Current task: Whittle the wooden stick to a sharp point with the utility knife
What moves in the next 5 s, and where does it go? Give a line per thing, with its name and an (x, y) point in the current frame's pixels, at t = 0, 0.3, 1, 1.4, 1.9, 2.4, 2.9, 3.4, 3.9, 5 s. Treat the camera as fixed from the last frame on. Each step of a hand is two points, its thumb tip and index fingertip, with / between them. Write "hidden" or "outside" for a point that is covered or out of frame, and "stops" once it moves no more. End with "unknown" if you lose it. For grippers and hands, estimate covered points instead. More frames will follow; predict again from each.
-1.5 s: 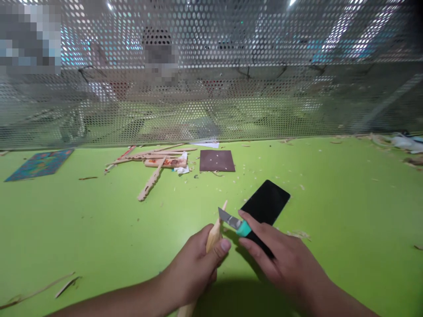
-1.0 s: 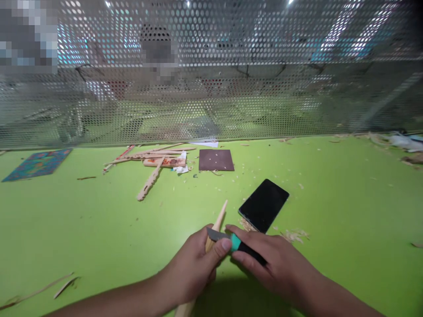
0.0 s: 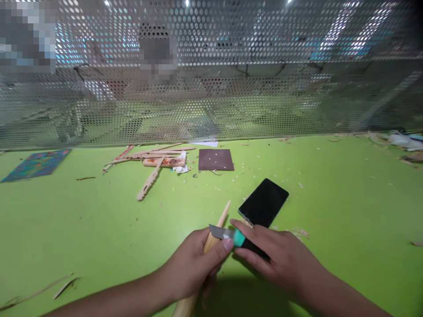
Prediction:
teal and black utility knife: (240, 240) (243, 228) (263, 211) (246, 230) (253, 222) (254, 224) (245, 239) (236, 251) (245, 233) (238, 245)
left hand: (233, 241)/(224, 255) (230, 234)/(221, 258) (231, 239)/(220, 260) (231, 240)/(223, 257) (231, 241)/(221, 259) (209, 220)/(220, 251) (234, 248)/(229, 247) (241, 259)/(233, 248) (236, 246)/(232, 245) (239, 249)/(227, 248)
right hand: (241, 250)/(231, 224) (244, 240)/(237, 214) (260, 219)/(255, 199) (250, 237)/(236, 213) (256, 230)/(244, 206) (257, 231)/(245, 210) (246, 247)/(232, 225) (239, 263)/(225, 233) (246, 244)/(235, 220) (240, 254)/(225, 232)

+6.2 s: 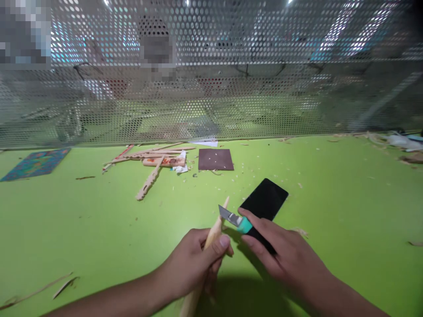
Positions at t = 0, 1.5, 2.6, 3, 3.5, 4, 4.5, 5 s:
teal and black utility knife: (247, 227) (238, 245) (238, 247) (237, 240) (239, 246) (243, 232) (239, 246) (242, 246)
left hand: (230, 237)/(226, 256) (238, 249)/(222, 262) (239, 257)/(231, 248) (232, 245)/(224, 251) (236, 249)/(228, 251) (231, 244)/(228, 250) (234, 244)/(226, 253) (235, 248)/(226, 252)
right hand: (248, 236)/(237, 212) (241, 255)/(229, 229) (240, 258)/(225, 235) (239, 251)/(228, 224) (240, 255)/(226, 233) (244, 244)/(234, 217) (241, 256)/(228, 230) (242, 252)/(227, 234)

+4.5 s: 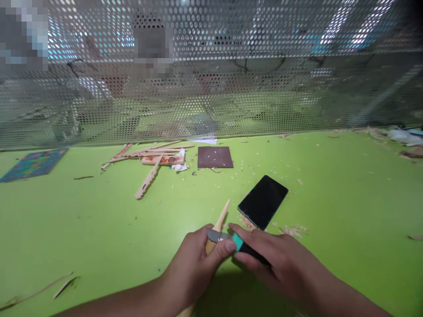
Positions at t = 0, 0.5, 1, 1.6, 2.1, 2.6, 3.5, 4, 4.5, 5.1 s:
teal and black utility knife: (239, 243) (242, 244) (239, 236) (240, 238) (246, 226) (243, 228) (238, 243) (243, 229) (240, 245) (246, 229)
left hand: (234, 242)/(226, 250) (235, 245)/(226, 249) (231, 236)/(227, 249) (233, 237)/(228, 249) (232, 233)/(227, 248) (232, 233)/(227, 250) (242, 253)/(235, 258) (233, 240)/(228, 253) (245, 258)/(239, 262) (236, 246)/(226, 258)
right hand: (241, 254)/(228, 228) (242, 249)/(227, 231) (243, 248)/(233, 220) (241, 246)/(231, 223) (247, 237)/(238, 212) (246, 238)/(237, 213) (240, 255)/(226, 232) (244, 243)/(236, 215) (238, 257)/(223, 235) (248, 242)/(237, 218)

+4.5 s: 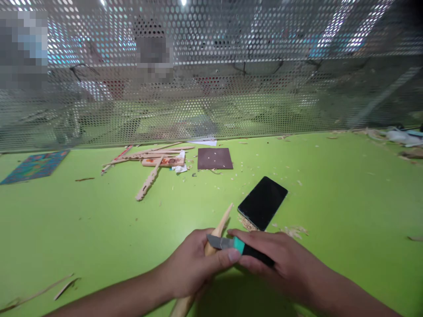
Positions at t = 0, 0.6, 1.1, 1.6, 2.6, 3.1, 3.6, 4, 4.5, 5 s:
teal and black utility knife: (240, 247) (246, 231) (240, 238) (243, 241) hidden hidden hidden (247, 237) (241, 246) (244, 233)
left hand: (245, 259)/(239, 263) (237, 247)/(226, 259) (236, 243)/(228, 256) (238, 251)/(233, 258) (232, 243)/(219, 259) (228, 240)/(217, 258) (236, 249)/(227, 256) (238, 253)/(230, 257) (240, 249)/(225, 262) (236, 244)/(232, 252)
right hand: (238, 258)/(224, 237) (248, 243)/(238, 219) (242, 249)/(232, 223) (243, 248)/(229, 228) unknown

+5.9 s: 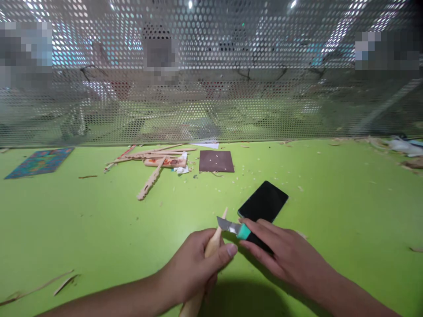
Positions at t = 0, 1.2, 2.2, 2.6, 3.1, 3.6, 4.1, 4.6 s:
teal and black utility knife: (245, 232) (240, 248) (248, 230) (242, 237) (243, 245) (245, 233) (245, 235) (240, 242)
left hand: (237, 249)/(230, 256) (241, 259)/(227, 262) (237, 245)/(223, 271) (236, 244)/(223, 270) (237, 249)/(230, 261) (233, 240)/(224, 263) (233, 242)/(232, 252) (233, 239)/(233, 251)
right hand: (246, 244)/(238, 224) (238, 259)/(231, 241) (247, 242)/(241, 222) (243, 248)/(238, 224) (240, 253)/(233, 237) (245, 247)/(240, 223) (243, 246)/(236, 228) (238, 251)/(233, 230)

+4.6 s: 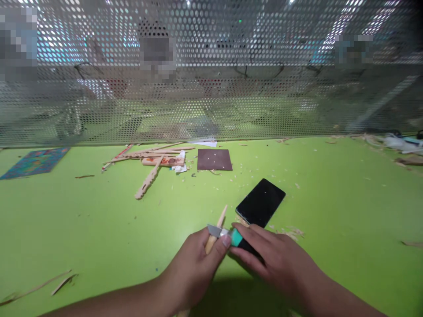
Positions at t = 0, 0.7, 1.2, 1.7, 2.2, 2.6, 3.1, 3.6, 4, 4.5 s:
teal and black utility knife: (237, 239) (238, 242) (252, 220) (253, 222) (243, 235) (238, 238) (240, 238) (243, 229) (249, 222) (241, 238)
left hand: (231, 236)/(230, 248) (234, 243)/(232, 251) (217, 230)/(222, 251) (229, 238)/(220, 247) (231, 244)/(224, 246) (231, 238)/(222, 247) (235, 244)/(226, 248) (232, 236)/(224, 250) (214, 224)/(228, 241) (233, 243)/(225, 245)
right hand: (236, 248)/(231, 228) (234, 253)/(229, 238) (249, 227)/(241, 217) (252, 229)/(242, 217) (243, 244)/(232, 228) (240, 248)/(234, 227) (240, 245)/(232, 229) (242, 241)/(237, 222) (248, 230)/(241, 217) (241, 246)/(232, 232)

